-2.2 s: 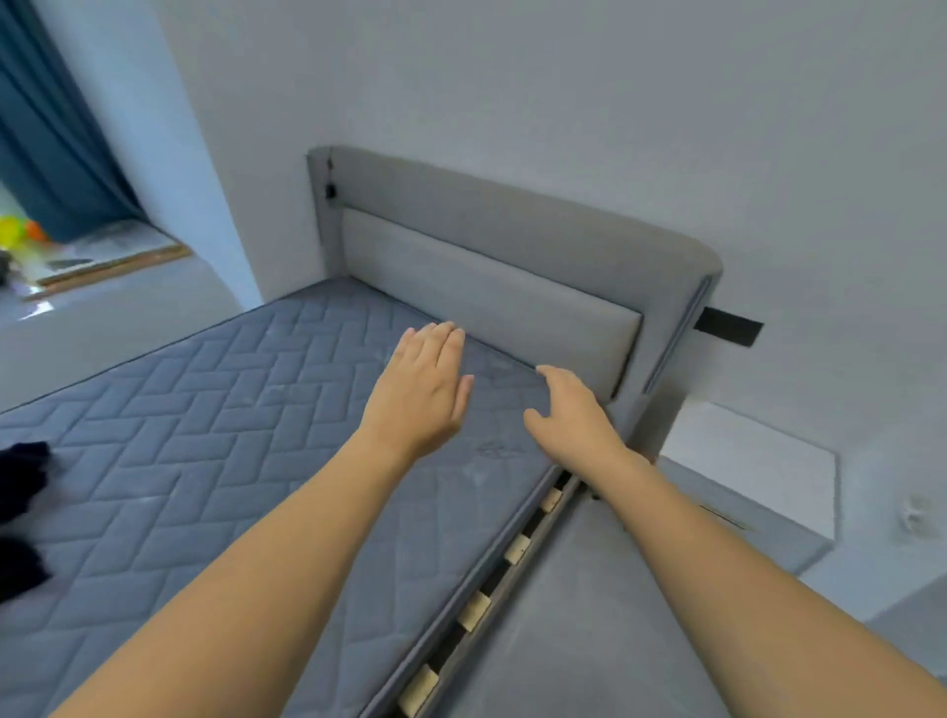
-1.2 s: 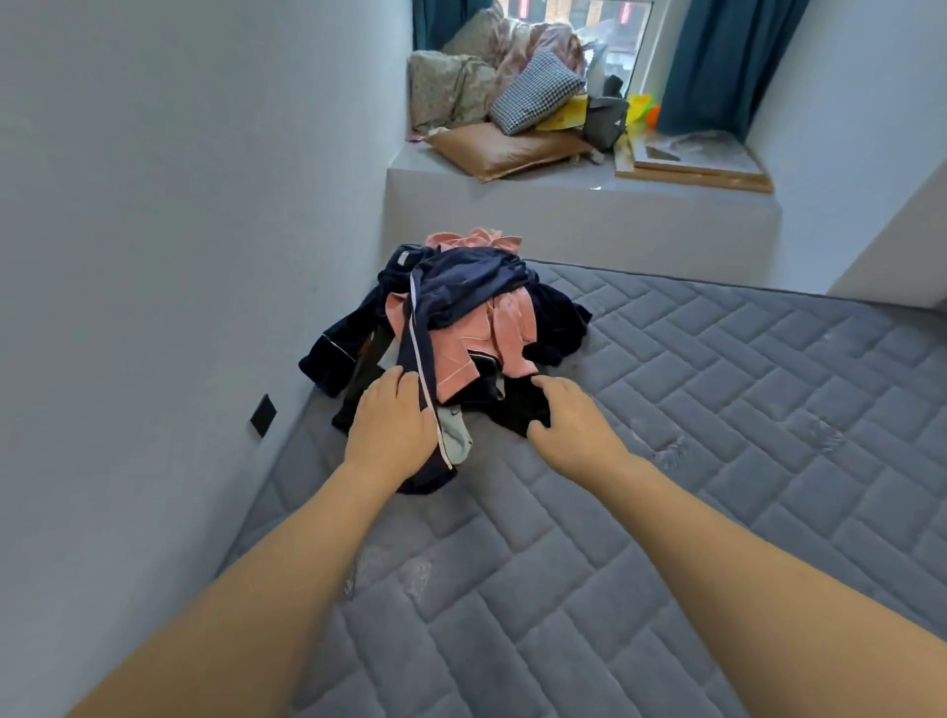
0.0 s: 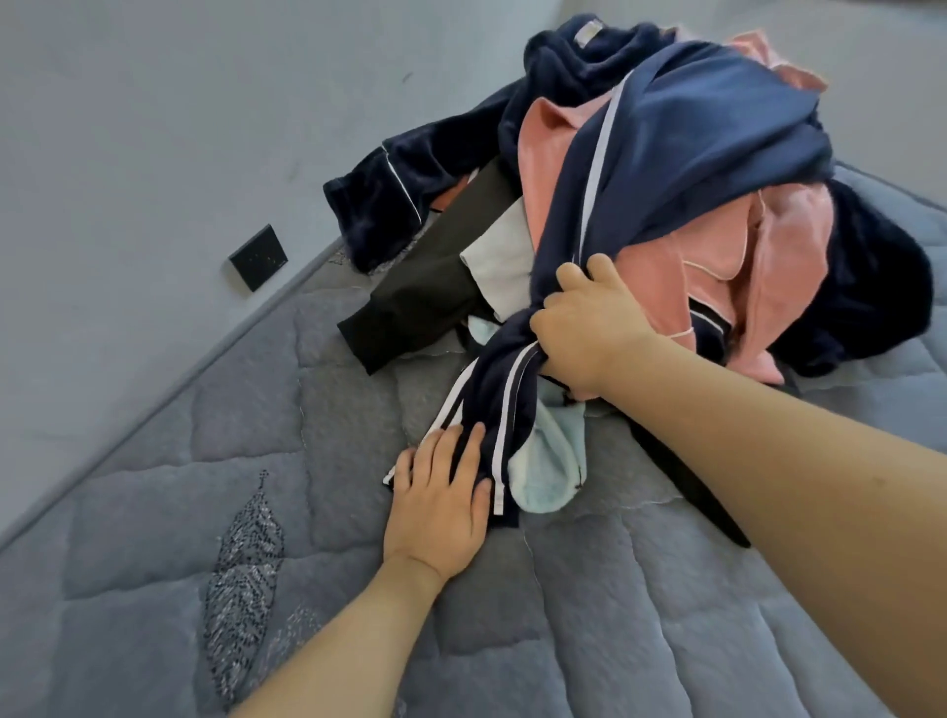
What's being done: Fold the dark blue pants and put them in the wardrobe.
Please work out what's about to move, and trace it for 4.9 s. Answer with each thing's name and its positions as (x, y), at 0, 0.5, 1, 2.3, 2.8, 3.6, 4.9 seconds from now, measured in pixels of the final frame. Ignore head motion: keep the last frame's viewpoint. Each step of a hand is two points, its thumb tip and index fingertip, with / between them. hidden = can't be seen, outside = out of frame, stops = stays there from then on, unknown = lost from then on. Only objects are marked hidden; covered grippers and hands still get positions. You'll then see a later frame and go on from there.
dark blue pants with white stripes: (636, 192) (743, 455) (582, 620) outside outside outside outside
left hand: (483, 480)/(476, 428) outside/(441, 691) outside unknown
right hand: (538, 339)/(553, 342) outside outside unknown

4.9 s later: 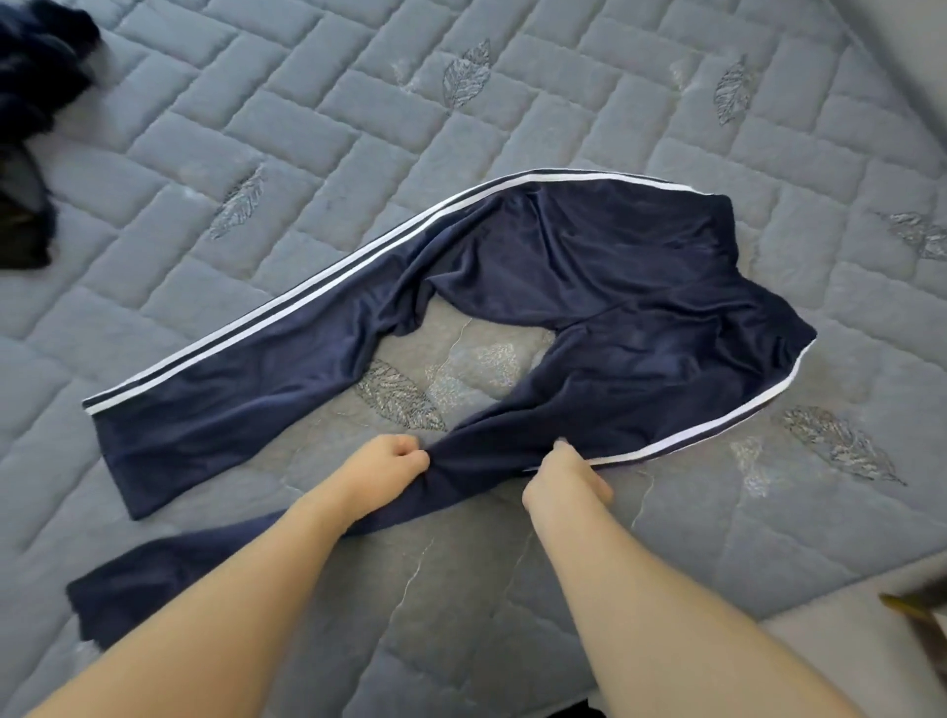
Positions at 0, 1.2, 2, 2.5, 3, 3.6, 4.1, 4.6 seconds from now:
dark blue pants with white stripes: (518, 296) (455, 376) (419, 404) (430, 403) (404, 366) (357, 432) (336, 430) (421, 401)
left hand: (419, 460)/(412, 474) (290, 506)/(292, 518) (185, 505)/(173, 523) (61, 587)/(88, 567) (148, 446)/(114, 454) (86, 638)/(79, 615) (6, 573)/outside (334, 538)/(345, 512)
right hand: (560, 445)/(567, 467) (368, 495)/(363, 485) (316, 567)/(312, 547) (322, 591)/(338, 598) (292, 389)/(298, 396) (215, 544)/(230, 529) (241, 481)/(241, 442) (518, 529)/(495, 467)

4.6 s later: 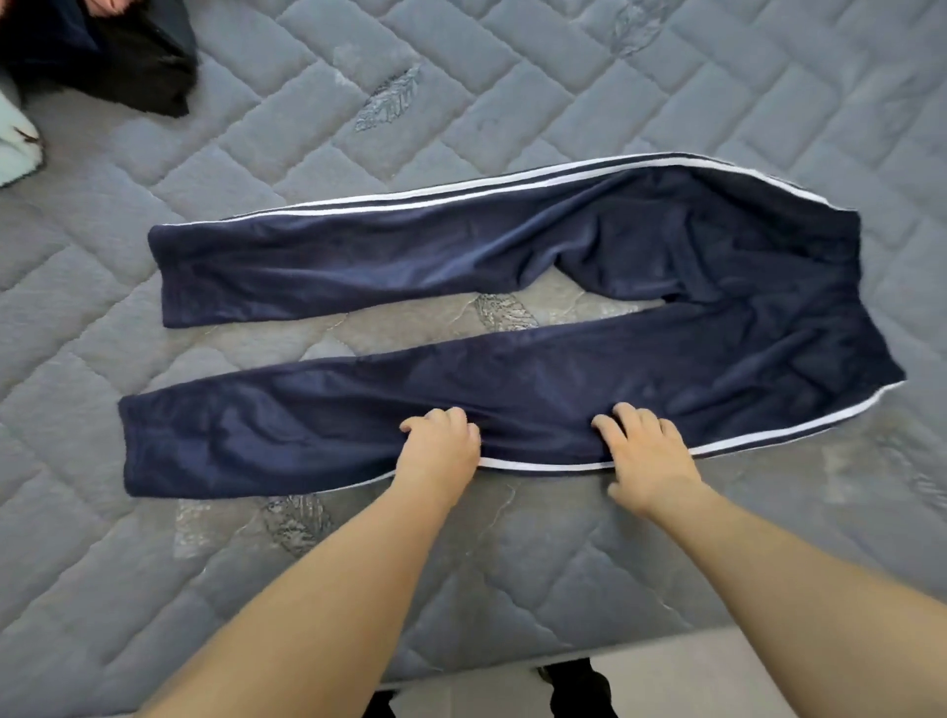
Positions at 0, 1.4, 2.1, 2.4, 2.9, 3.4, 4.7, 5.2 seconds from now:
dark blue pants with white stripes: (547, 340) (604, 268) (653, 341) (580, 325) (534, 300) (453, 282) (461, 257) (456, 293)
left hand: (445, 450)/(454, 429) (649, 299)/(645, 279) (657, 290)/(656, 246) (500, 330)/(494, 257) (287, 374)/(276, 361) (220, 279)/(193, 230) (173, 201)/(170, 187) (183, 242)/(182, 255)
right hand: (615, 482)/(600, 420) (840, 359)/(813, 362) (857, 361)/(875, 327) (662, 336)/(673, 275) (412, 299)/(396, 251) (401, 206)/(408, 185) (391, 306)/(391, 302) (403, 276)/(415, 247)

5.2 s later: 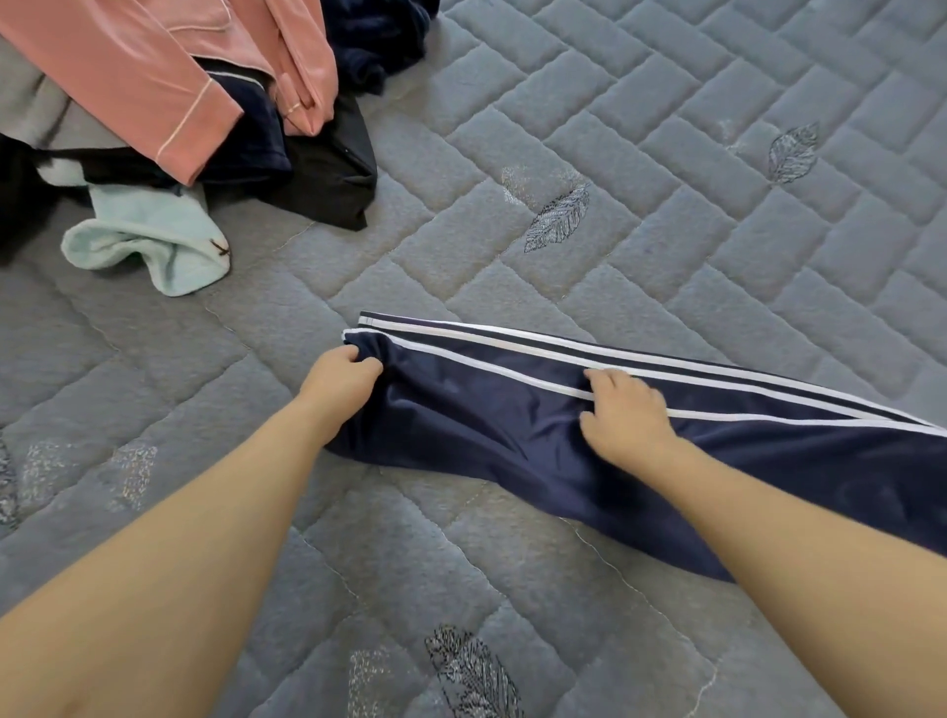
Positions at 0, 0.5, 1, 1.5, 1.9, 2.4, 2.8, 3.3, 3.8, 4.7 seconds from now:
dark blue pants with white stripes: (666, 444) (620, 418) (639, 425) (761, 468) (867, 492) outside (944, 519) (892, 502) (910, 512) (920, 513)
left hand: (370, 366)/(367, 378) (358, 330)/(359, 351) (319, 299)/(309, 307) (612, 318)/(616, 328) (851, 370)/(856, 380) outside outside (753, 388)/(733, 373) (777, 389)/(763, 366) (713, 541)/(718, 538)
right hand: (587, 410)/(593, 375) (628, 342)/(631, 304) (592, 432)/(618, 394) (775, 443)/(794, 411) (938, 479)/outside outside outside (902, 540)/(928, 569) outside outside

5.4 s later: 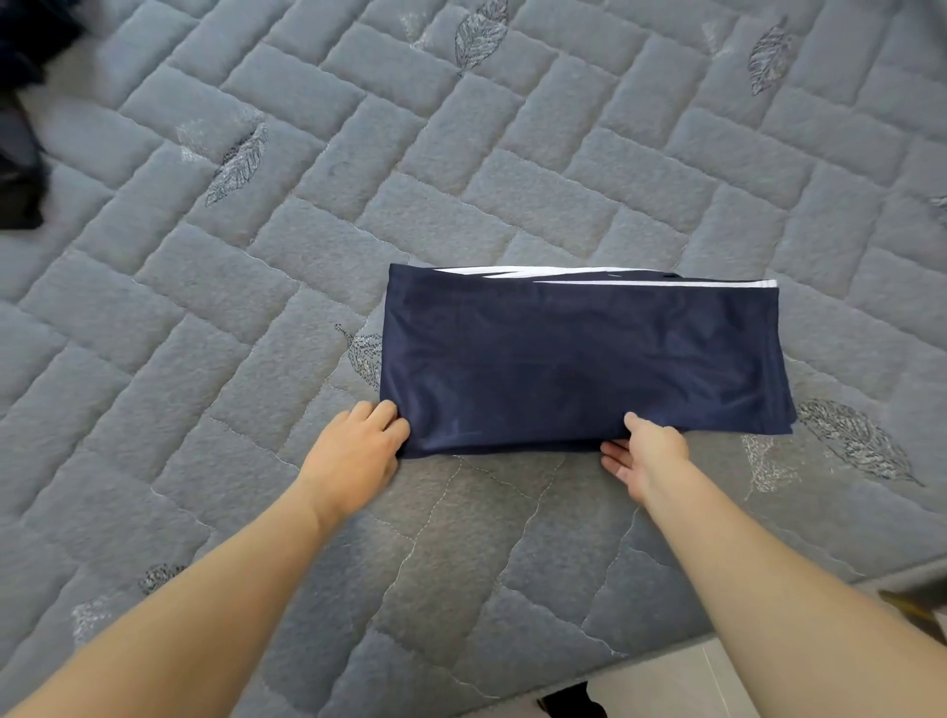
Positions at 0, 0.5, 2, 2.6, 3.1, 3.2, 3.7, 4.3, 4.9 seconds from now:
dark blue pants with white stripes: (582, 357) (577, 356) (584, 365) (572, 389) (571, 385) (577, 386) (594, 394) (620, 397) (865, 460)
left hand: (381, 463)/(386, 452) (394, 453)/(383, 426) (415, 273)/(407, 279) (399, 316)/(389, 313) (375, 369)/(436, 349) (384, 363)/(436, 349) (527, 313)/(531, 312) (663, 312)/(657, 286) (924, 401)/(870, 383)
right hand: (624, 416)/(629, 416) (634, 396)/(633, 394) (413, 453)/(415, 440) (497, 494)/(505, 491) (363, 498)/(417, 465) (399, 493)/(426, 458) (604, 496)/(578, 482) (669, 379)/(696, 365) (928, 508)/(898, 459)

